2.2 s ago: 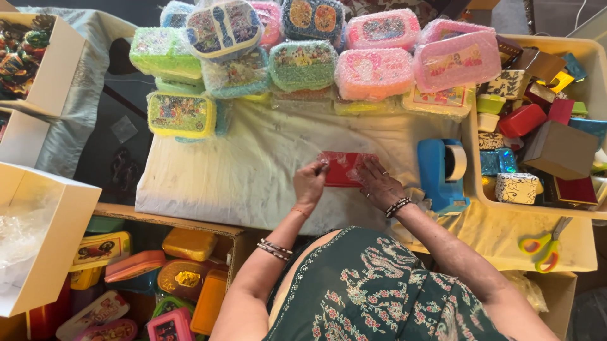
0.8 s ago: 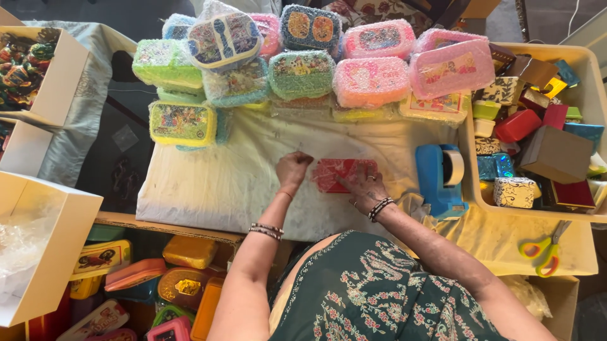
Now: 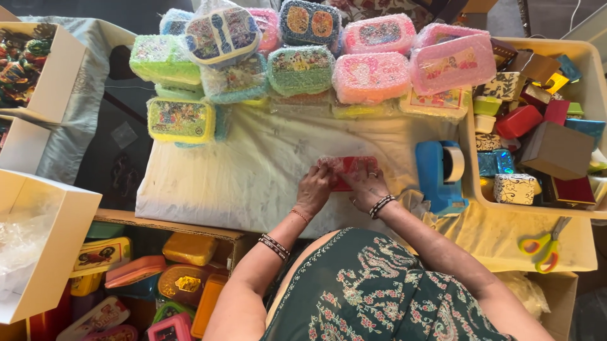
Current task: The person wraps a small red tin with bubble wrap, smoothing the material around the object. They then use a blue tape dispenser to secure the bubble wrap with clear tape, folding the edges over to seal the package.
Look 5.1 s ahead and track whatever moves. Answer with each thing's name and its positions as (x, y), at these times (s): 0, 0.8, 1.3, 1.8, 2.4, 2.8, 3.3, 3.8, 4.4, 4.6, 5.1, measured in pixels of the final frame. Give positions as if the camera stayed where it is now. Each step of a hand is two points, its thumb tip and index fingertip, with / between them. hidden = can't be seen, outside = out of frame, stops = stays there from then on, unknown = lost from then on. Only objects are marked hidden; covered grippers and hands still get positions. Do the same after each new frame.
red plastic lunch box base: (347, 172) (347, 172) (347, 172) (352, 163) (359, 156) (364, 168) (344, 163) (340, 164) stops
clear bubble wrap sheet: (345, 170) (347, 168) (349, 170) (354, 164) (355, 150) (361, 161) (344, 163) stops
left hand: (333, 181)/(330, 171) (338, 190)/(335, 167) (343, 206)/(336, 167) (333, 173)/(332, 155) (327, 164)/(340, 165) (329, 174)/(344, 172) (326, 178)/(326, 159) (327, 185)/(322, 160) stops
right hand: (354, 198)/(342, 169) (359, 184)/(341, 169) (374, 184)/(367, 164) (388, 183)/(391, 166) (394, 186)/(393, 176) (372, 185)/(366, 179) (376, 193)/(374, 186) (350, 182)/(350, 165) (360, 175)/(359, 168) (352, 183)/(345, 168) (361, 186)/(353, 182)

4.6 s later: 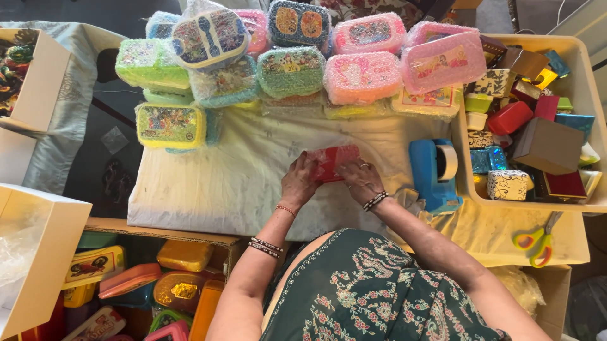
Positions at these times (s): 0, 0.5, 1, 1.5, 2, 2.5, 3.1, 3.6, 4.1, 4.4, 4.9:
red plastic lunch box base: (333, 164) (334, 165) (333, 165) (333, 165) (333, 165) (333, 165) (333, 165) (333, 165) (336, 163) (299, 141) (337, 151)
clear bubble wrap sheet: (334, 164) (336, 162) (346, 164) (322, 167) (324, 163) (329, 163) (330, 161) (329, 155) (339, 164) stops
left hand: (321, 185)/(317, 161) (321, 184)/(318, 162) (319, 184)/(317, 161) (284, 163)/(281, 160) (309, 176)/(306, 166) (273, 173)/(266, 165) (312, 151)/(314, 147) (302, 142)/(300, 136) (323, 186)/(313, 145) (307, 169)/(293, 149) (323, 168)/(327, 159)
right hand: (347, 182)/(339, 167) (356, 184)/(348, 181) (397, 163)/(401, 154) (348, 188)/(341, 164) (346, 194)/(341, 165) (347, 194)/(342, 164) (349, 196)/(342, 165) (349, 196)/(342, 165) (353, 188)/(354, 161) (365, 185)/(366, 167) (375, 170)/(375, 161)

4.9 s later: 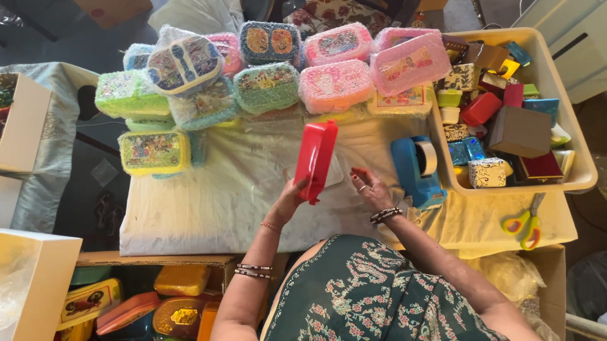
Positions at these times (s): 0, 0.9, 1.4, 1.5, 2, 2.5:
red plastic lunch box base: (316, 161) (253, 177) (296, 174) (308, 179) (300, 186) (293, 199)
white lid with red motorbike picture: (334, 172) (303, 170) (313, 177) (319, 183) (303, 193) (287, 221)
left hand: (305, 179)/(309, 169) (241, 190)/(272, 182) (286, 187)/(307, 183) (296, 190)/(317, 187) (319, 202)/(310, 188) (305, 203)/(286, 179)
right hand: (357, 176)/(356, 167) (333, 181)/(330, 179) (341, 169)/(337, 169) (338, 173)/(334, 174) (331, 177)/(331, 179) (315, 195)/(313, 184)

